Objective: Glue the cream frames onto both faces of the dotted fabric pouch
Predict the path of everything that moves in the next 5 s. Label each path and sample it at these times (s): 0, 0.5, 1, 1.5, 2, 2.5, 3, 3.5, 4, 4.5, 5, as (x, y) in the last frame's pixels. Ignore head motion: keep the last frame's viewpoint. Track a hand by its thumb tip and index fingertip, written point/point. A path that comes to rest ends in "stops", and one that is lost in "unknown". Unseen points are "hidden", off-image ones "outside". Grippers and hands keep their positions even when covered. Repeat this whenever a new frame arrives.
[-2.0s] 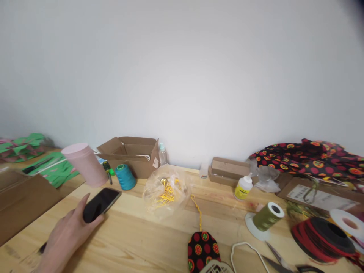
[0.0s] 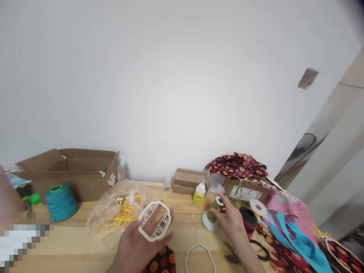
cream lattice frame: (155, 221) (155, 225) (155, 224) (157, 227) (157, 226) (168, 238) (169, 231) (169, 233) (165, 229) (168, 234) (169, 230)
white glue bottle with yellow label: (199, 194) (199, 194) (194, 204) (188, 218) (203, 219) (214, 216) (210, 218) (202, 215) (207, 230) (199, 223) (194, 221)
olive green thread spool: (214, 211) (216, 195) (221, 197) stops
left hand: (146, 225)/(160, 205) (149, 227)/(158, 207) (146, 217)/(161, 209) (141, 214)/(166, 212) (142, 214)/(167, 214) (160, 230)/(172, 224) (157, 219)/(176, 218) (161, 221)/(175, 217) (159, 215)/(176, 218) (167, 224)/(173, 217) (177, 241)/(169, 209)
right hand: (216, 207)/(216, 194) (210, 192)/(215, 182) unknown

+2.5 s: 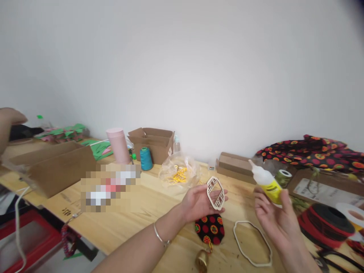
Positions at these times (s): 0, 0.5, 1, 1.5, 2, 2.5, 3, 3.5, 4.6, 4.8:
white glue bottle with yellow label: (268, 184) (262, 187) (253, 177) (259, 191) (248, 186) (243, 187) (241, 187) (245, 188) (262, 185) (263, 187)
left hand: (208, 185)/(218, 184) (205, 178)/(222, 182) (208, 180)/(221, 182) (206, 176)/(222, 184) (214, 183)/(219, 182) (223, 199)/(215, 174) (222, 198)/(215, 173) (208, 179)/(214, 173) (209, 180)/(224, 185) (212, 184)/(228, 189)
right hand: (277, 188)/(266, 184) (276, 188)/(264, 185) (254, 176)/(253, 171) (244, 188)/(262, 181) (259, 184)/(249, 180) (256, 185)/(243, 183) (252, 184)/(241, 180) (254, 186)/(243, 182) (255, 186)/(260, 177) (254, 187)/(260, 180)

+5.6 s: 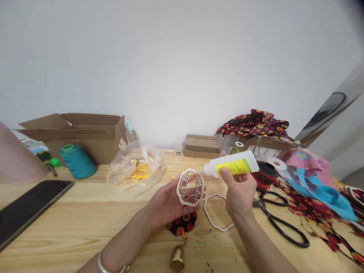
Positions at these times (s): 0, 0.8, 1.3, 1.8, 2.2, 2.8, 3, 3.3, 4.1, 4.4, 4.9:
cream lattice frame: (190, 187) (191, 195) (188, 192) (188, 187) (192, 195) stops
left hand: (182, 176)/(198, 176) (183, 175)/(203, 189) (181, 174)/(199, 183) (177, 181)/(191, 172) (181, 190)/(196, 179) (180, 186)/(197, 179) (180, 187)/(195, 180) stops
right hand: (219, 168)/(225, 159) (220, 167)/(223, 162) (226, 165)/(223, 153) (225, 166)/(229, 156) stops

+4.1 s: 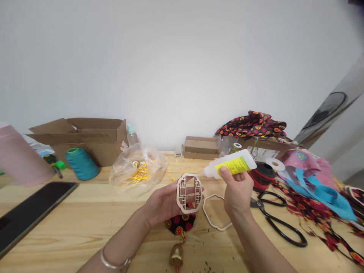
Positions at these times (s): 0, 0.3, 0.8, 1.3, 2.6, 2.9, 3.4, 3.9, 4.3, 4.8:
right hand: (219, 167)/(225, 159) (220, 166)/(224, 159) (219, 166)/(226, 157) (219, 166)/(225, 159) (218, 166)/(222, 161) (216, 167)/(221, 159) (215, 168)/(220, 159) stops

